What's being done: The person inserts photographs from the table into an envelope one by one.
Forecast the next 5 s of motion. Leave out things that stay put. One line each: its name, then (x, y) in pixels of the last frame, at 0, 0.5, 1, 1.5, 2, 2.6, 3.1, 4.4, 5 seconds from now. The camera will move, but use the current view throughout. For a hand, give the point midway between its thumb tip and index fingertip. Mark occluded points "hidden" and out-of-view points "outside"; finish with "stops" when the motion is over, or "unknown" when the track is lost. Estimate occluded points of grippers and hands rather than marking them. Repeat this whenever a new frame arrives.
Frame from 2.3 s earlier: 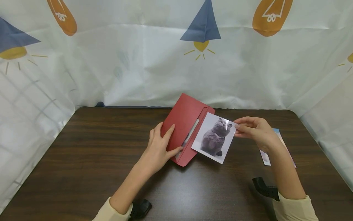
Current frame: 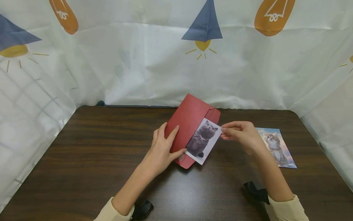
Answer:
red envelope: (190, 128) (191, 129) (192, 130) (193, 130) (196, 131) (198, 133) (199, 134) (196, 134) (195, 134)
left hand: (177, 140) (178, 140) (178, 141) (179, 142) (181, 143) (183, 144) (184, 145) (181, 145) (180, 144)
right hand: (218, 129) (215, 129) (212, 130) (210, 130) (208, 131) (207, 131) (206, 131) (208, 130) (220, 123)

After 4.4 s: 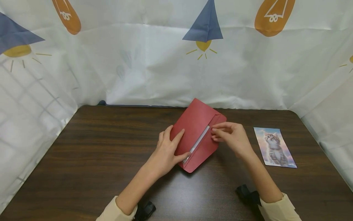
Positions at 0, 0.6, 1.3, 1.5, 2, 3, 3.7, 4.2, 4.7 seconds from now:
left hand: (182, 144) (180, 143) (179, 141) (178, 141) stops
right hand: (209, 129) (220, 123) (240, 117) (244, 117) (252, 117) (264, 120) (272, 124) (277, 128) (278, 130)

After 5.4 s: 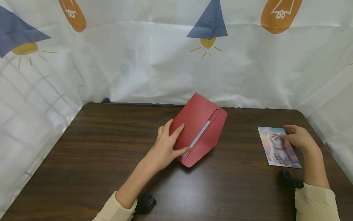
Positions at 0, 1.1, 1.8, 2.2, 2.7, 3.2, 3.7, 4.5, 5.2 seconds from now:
tabby kitten photo with pastel background: (279, 147) (276, 149) (273, 151) (272, 150) (270, 150) (266, 148) (263, 147) (258, 146) (253, 144)
right hand: (281, 131) (282, 130) (282, 131) (282, 130) (282, 130) (280, 130) (278, 129) (274, 128) (272, 126)

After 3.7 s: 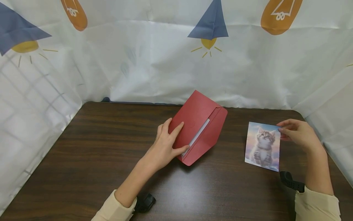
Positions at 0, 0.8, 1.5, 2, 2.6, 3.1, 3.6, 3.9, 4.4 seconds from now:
tabby kitten photo with pastel background: (263, 146) (258, 144) (254, 142) (252, 141) (248, 140) (245, 140) (241, 140) (237, 141) (231, 141)
right hand: (277, 129) (273, 127) (271, 126) (269, 125) (266, 124) (264, 123) (259, 124) (255, 124) (250, 124)

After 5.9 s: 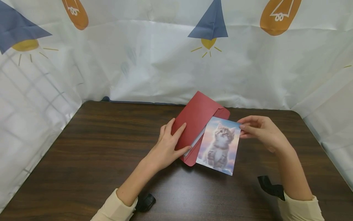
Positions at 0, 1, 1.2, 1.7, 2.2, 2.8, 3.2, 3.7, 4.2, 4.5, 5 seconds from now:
tabby kitten photo with pastel background: (220, 145) (211, 145) (209, 144) (208, 144) (208, 143) (206, 143) (204, 143) stops
right hand: (235, 126) (226, 126) (225, 126) (224, 127) (225, 126) (223, 125) (222, 125) (219, 127) (217, 128) stops

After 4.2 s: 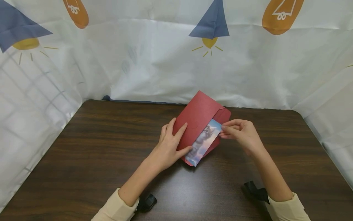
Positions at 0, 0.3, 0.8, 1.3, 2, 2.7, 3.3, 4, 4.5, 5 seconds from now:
red envelope: (200, 126) (201, 127) (201, 127) (203, 128) (205, 129) (205, 130) (206, 132) (206, 134) (206, 141) (205, 150)
tabby kitten photo with pastel background: (202, 142) (202, 143) (203, 143) (203, 143) (203, 143) (204, 143) (205, 142) (206, 144) (207, 149) (203, 158)

